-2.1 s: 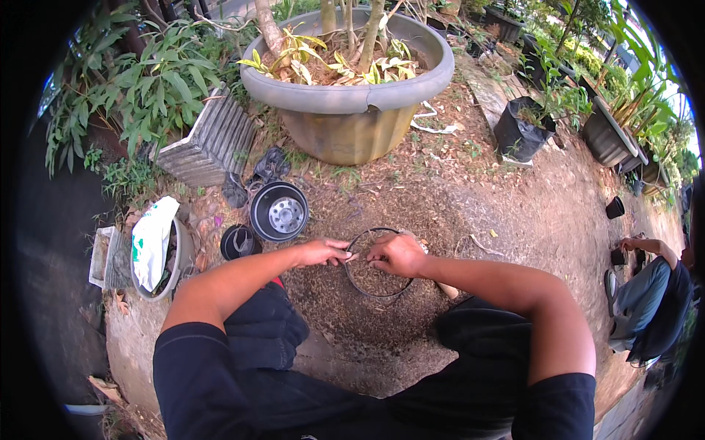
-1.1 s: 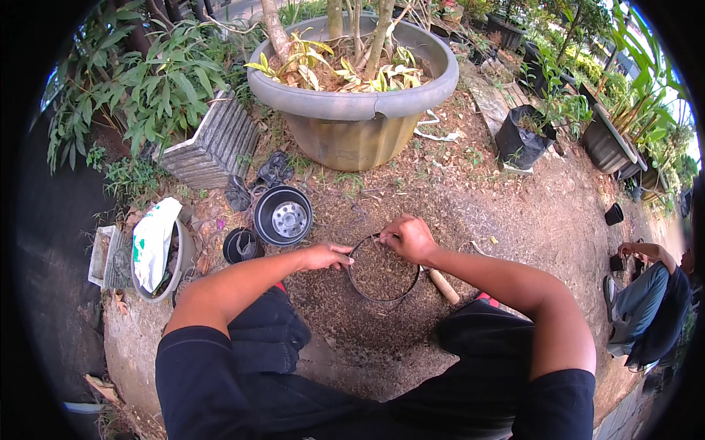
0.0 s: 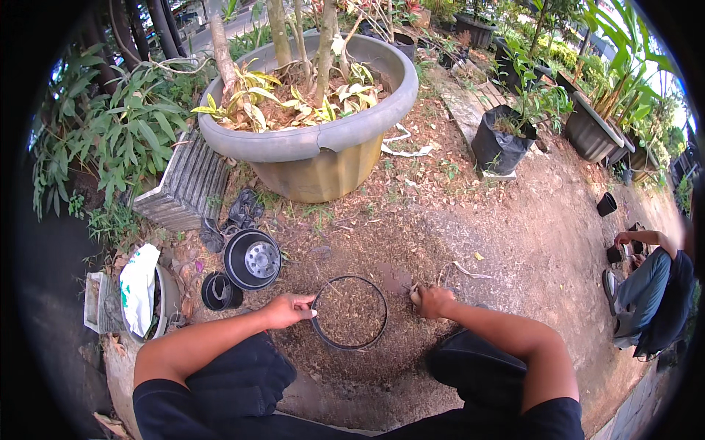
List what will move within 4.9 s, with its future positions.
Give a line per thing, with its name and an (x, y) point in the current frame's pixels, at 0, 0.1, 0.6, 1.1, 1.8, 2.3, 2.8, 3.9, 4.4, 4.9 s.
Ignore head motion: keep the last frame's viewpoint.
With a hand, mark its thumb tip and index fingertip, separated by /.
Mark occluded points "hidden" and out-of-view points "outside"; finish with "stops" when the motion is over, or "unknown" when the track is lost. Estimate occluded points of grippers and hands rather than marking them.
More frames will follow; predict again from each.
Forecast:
trowel with wooden handle: (414, 289) (413, 283) (402, 283) (424, 293) (415, 295) (380, 300) (372, 311) (375, 303) (384, 293) (385, 289)
left hand: (317, 313)/(315, 297) (316, 314)/(314, 298) (312, 316)/(313, 305) (314, 312)/(313, 306) (316, 308)/(316, 291) (322, 303)/(322, 288) stops
right hand: (417, 304)/(423, 291) (420, 287)/(422, 273) (409, 295)/(413, 287) (430, 296)/(431, 298) (424, 300)/(426, 298) (408, 304)/(409, 293) (398, 307)/(401, 295) (408, 298)/(408, 288) (413, 289)/(415, 280) (413, 287)/(415, 276)

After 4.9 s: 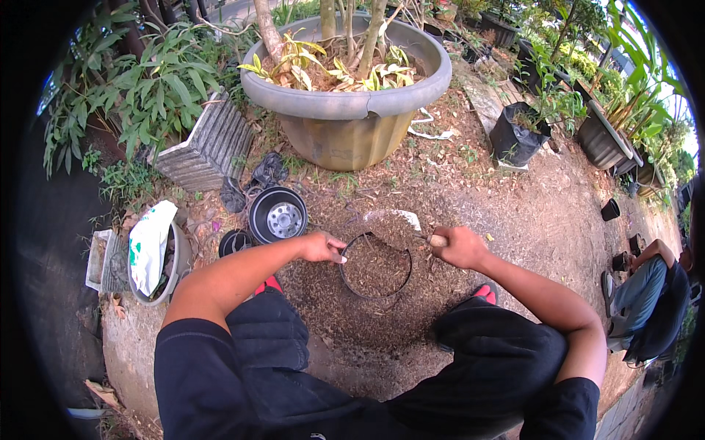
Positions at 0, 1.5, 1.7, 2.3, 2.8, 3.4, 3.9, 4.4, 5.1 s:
trowel with wooden handle: (423, 238) (425, 276) stops
right hand: (435, 250)/(436, 242) (406, 260)/(398, 254) (398, 259)/(393, 256) (397, 261)/(392, 259) (406, 270)/(400, 267) (404, 256)/(398, 247) (375, 286)/(368, 281) (400, 246)/(399, 240) (388, 254)/(388, 249)

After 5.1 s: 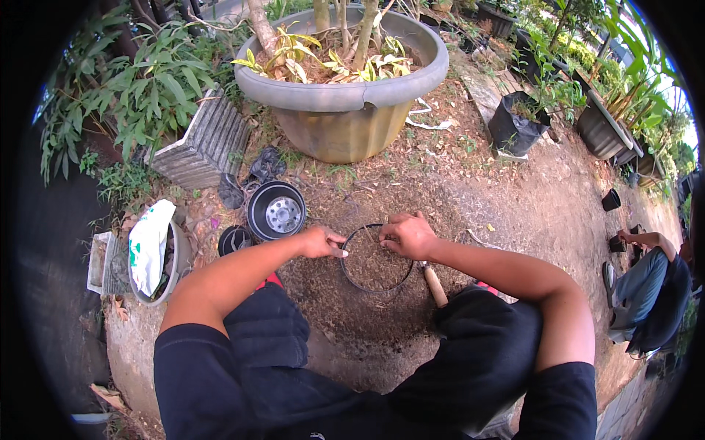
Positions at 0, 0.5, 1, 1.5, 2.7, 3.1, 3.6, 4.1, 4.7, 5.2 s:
right hand: (388, 246)/(389, 241) (358, 254)/(359, 247) (366, 243)/(369, 237) (425, 237)/(426, 237) (401, 262)/(398, 256) (410, 238)/(412, 234) (412, 238)/(419, 237) (411, 250)/(406, 246) (403, 264)/(392, 256) (407, 249)/(408, 253)

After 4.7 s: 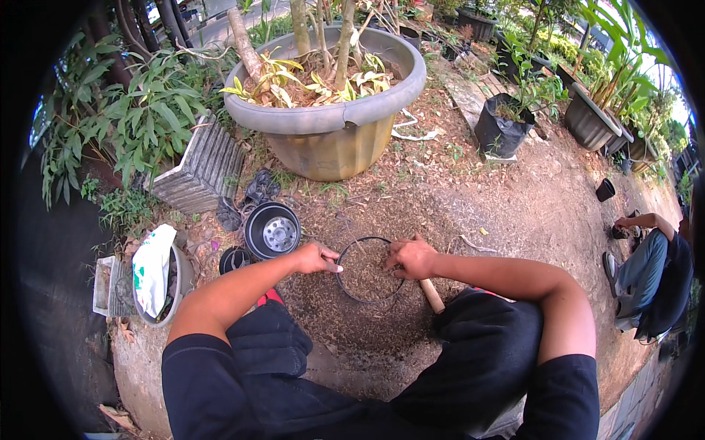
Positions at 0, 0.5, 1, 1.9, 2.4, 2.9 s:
black plastic pot filled with soil: (370, 269) (372, 268) (373, 247) (262, 319) (241, 360) (237, 373)
left hand: (340, 271)/(334, 261) (348, 267)/(344, 270) (347, 245)/(343, 241) (248, 341)/(239, 334) (246, 384)/(237, 385) (255, 395)/(241, 401)
right hand: (397, 274)/(386, 266) (400, 259)/(402, 263) (410, 244)/(412, 249) (285, 299)/(291, 299) (250, 339)/(253, 330) (239, 355)/(242, 348)

